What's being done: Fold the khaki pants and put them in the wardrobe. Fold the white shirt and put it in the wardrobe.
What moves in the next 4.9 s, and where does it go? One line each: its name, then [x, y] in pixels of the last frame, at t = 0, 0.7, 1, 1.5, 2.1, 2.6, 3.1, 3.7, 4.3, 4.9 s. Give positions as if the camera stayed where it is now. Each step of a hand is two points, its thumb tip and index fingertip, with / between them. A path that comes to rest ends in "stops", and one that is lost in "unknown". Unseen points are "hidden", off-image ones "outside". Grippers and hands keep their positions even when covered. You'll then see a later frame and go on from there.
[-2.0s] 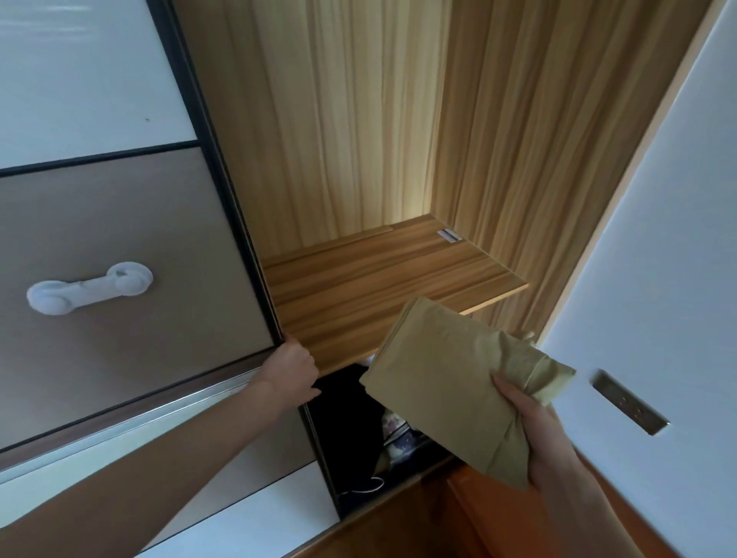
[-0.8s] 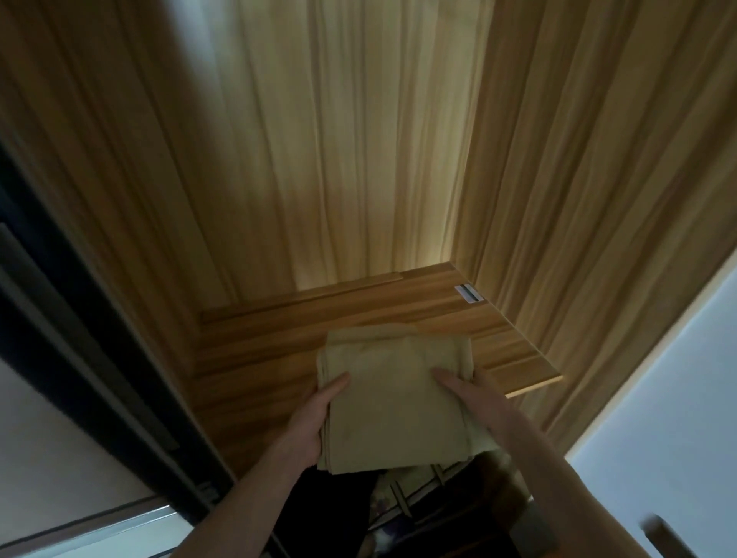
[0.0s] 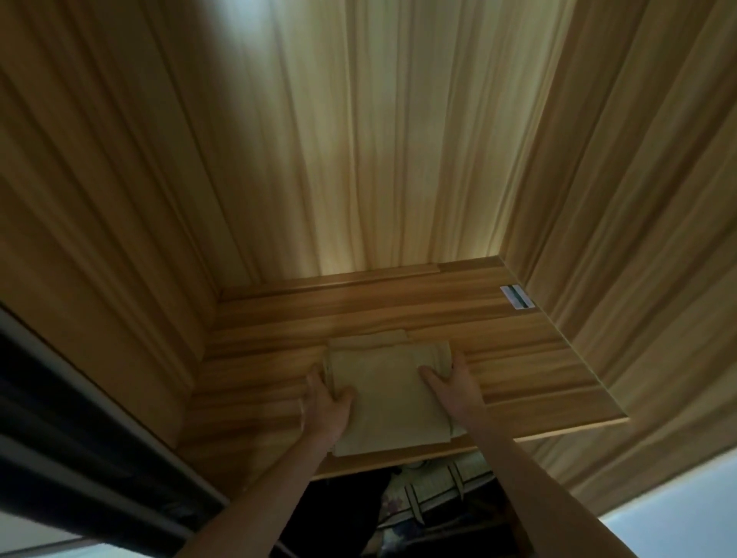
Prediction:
left hand: [349, 388]/[320, 365] [372, 404]/[360, 376] [371, 407]/[358, 374] outside/[457, 505] unknown
right hand: [421, 368]/[442, 350] [404, 392]/[419, 358] [417, 421]/[446, 385] outside unknown

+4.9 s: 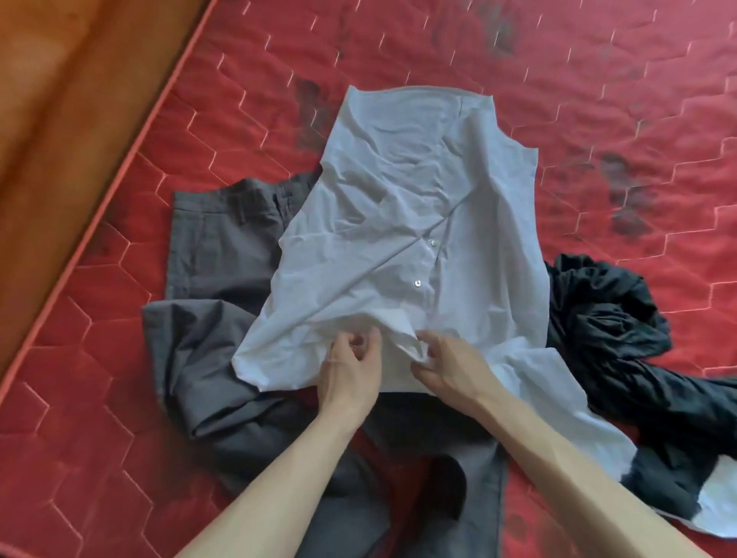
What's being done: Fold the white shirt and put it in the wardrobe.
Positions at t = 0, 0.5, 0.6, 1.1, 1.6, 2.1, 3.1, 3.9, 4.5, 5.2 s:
white button-up shirt: [415, 247] [410, 254] [411, 257] [423, 327] hidden hidden hidden hidden hidden hidden
left hand: [378, 326]/[364, 340] [347, 371]/[346, 336] [345, 371]/[352, 338] [247, 357]/[250, 530] unknown
right hand: [420, 366]/[413, 345] [418, 377]/[397, 364] [419, 353]/[397, 340] [291, 353]/[287, 345] unknown

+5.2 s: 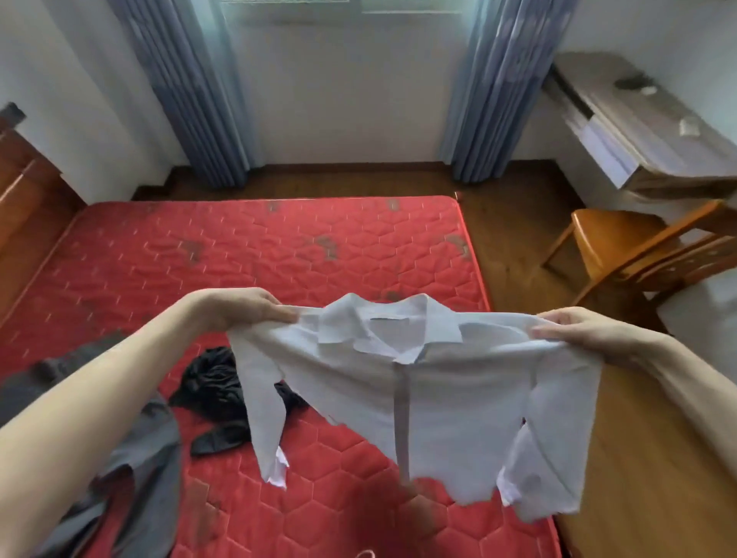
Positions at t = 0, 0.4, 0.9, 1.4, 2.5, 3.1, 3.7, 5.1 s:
white button-up shirt: [415, 403] [381, 395] [383, 387] [386, 380] [388, 398] [391, 407] [390, 407] [353, 391]
left hand: [301, 319]/[289, 338] [321, 321]/[312, 331] [331, 311]/[328, 322] [359, 326]/[357, 319] [362, 431]/[351, 412] [335, 479]/[330, 490] [313, 467]/[310, 479] [227, 428]/[212, 442]
right hand: [526, 330]/[520, 341] [457, 332]/[465, 343] [434, 311]/[440, 315] [391, 322]/[386, 315] [435, 416]/[448, 400] [458, 456]/[465, 460] [469, 449]/[478, 446] [287, 383]/[293, 366]

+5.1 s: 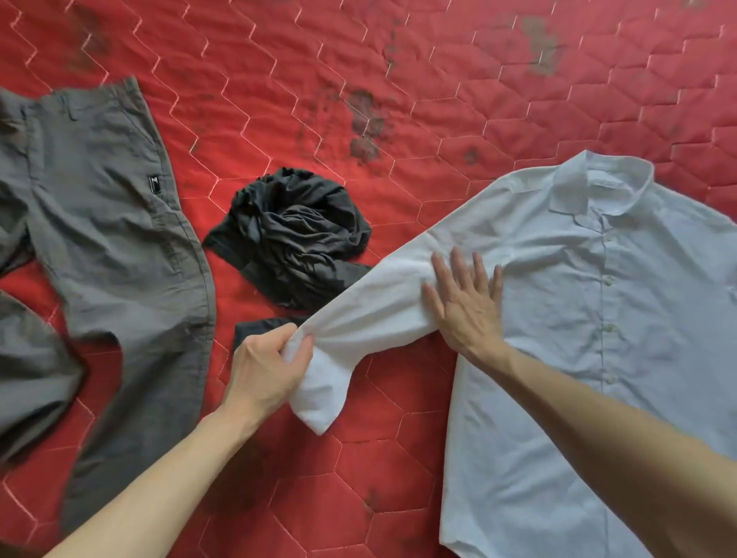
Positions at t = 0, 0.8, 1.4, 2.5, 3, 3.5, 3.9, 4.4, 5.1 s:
white button-up shirt: [608, 368] [609, 356] [671, 381] [631, 364] [629, 344] [618, 342] [612, 338] [607, 357] [630, 364]
left hand: [307, 337]/[274, 358] [367, 313]/[369, 283] [567, 255]/[554, 229] [501, 185]/[486, 190] [491, 201]/[488, 201] [472, 193]/[478, 193] [455, 188]/[464, 184] [576, 287]/[562, 263] [663, 377]/[658, 329]
right hand: [429, 286]/[439, 255] [409, 285]/[415, 258] [558, 325]/[588, 266] [729, 276]/[723, 282] [523, 267]/[522, 238] [506, 288]/[493, 275] [653, 262]/[678, 243] [665, 316]/[699, 292] outside

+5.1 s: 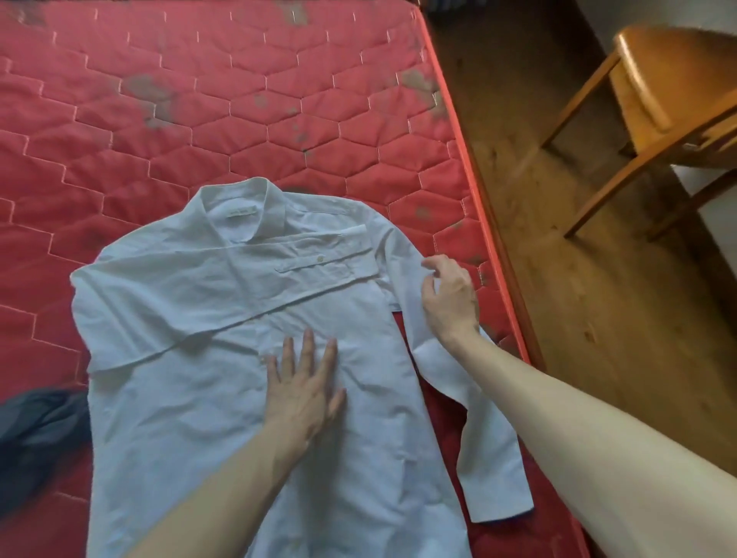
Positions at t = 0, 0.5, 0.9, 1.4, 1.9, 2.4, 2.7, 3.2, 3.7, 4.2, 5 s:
white button-up shirt: [271, 403] [277, 405] [285, 394] [290, 376] [321, 359] [312, 366] [305, 371] [283, 387] [275, 395] [283, 398] [291, 398]
left hand: [343, 384]/[330, 337] [374, 365]/[362, 328] [425, 318]/[412, 282] [450, 327]/[434, 282] [561, 308]/[588, 253] [549, 312]/[568, 262] [587, 327]/[594, 288] [495, 287]/[507, 265] [202, 240]/[217, 237] [127, 312]/[121, 303] [98, 333]/[103, 343]
right hand: [427, 279]/[421, 269] [493, 321]/[502, 333] [531, 271]/[534, 273] [564, 280]/[575, 293] [597, 269]/[590, 278] [596, 289]/[595, 310] [596, 260]/[566, 286] [515, 240]/[474, 255] [395, 256]/[403, 223] [370, 249]/[373, 237] [350, 201]/[350, 194]

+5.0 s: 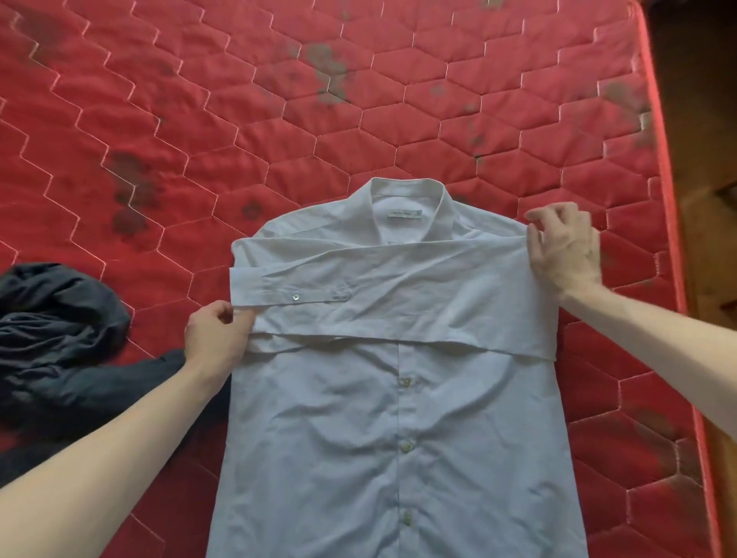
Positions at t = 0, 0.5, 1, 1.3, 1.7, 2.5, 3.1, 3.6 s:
white button-up shirt: [403, 420] [404, 415] [404, 415] [404, 415] [404, 415] [405, 419] [398, 336] [399, 328]
left hand: [249, 310]/[251, 321] [337, 396]/[331, 354] [319, 457]/[311, 408] [306, 543]/[298, 486] outside/[223, 544] outside [206, 432]/[239, 413] [259, 424]/[281, 400]
right hand: [535, 230]/[532, 220] [481, 356]/[491, 320] [497, 375]/[516, 335] [476, 522]/[482, 471] outside/[531, 522] [569, 547]/outside [570, 429]/[555, 410] [539, 409]/[528, 351]

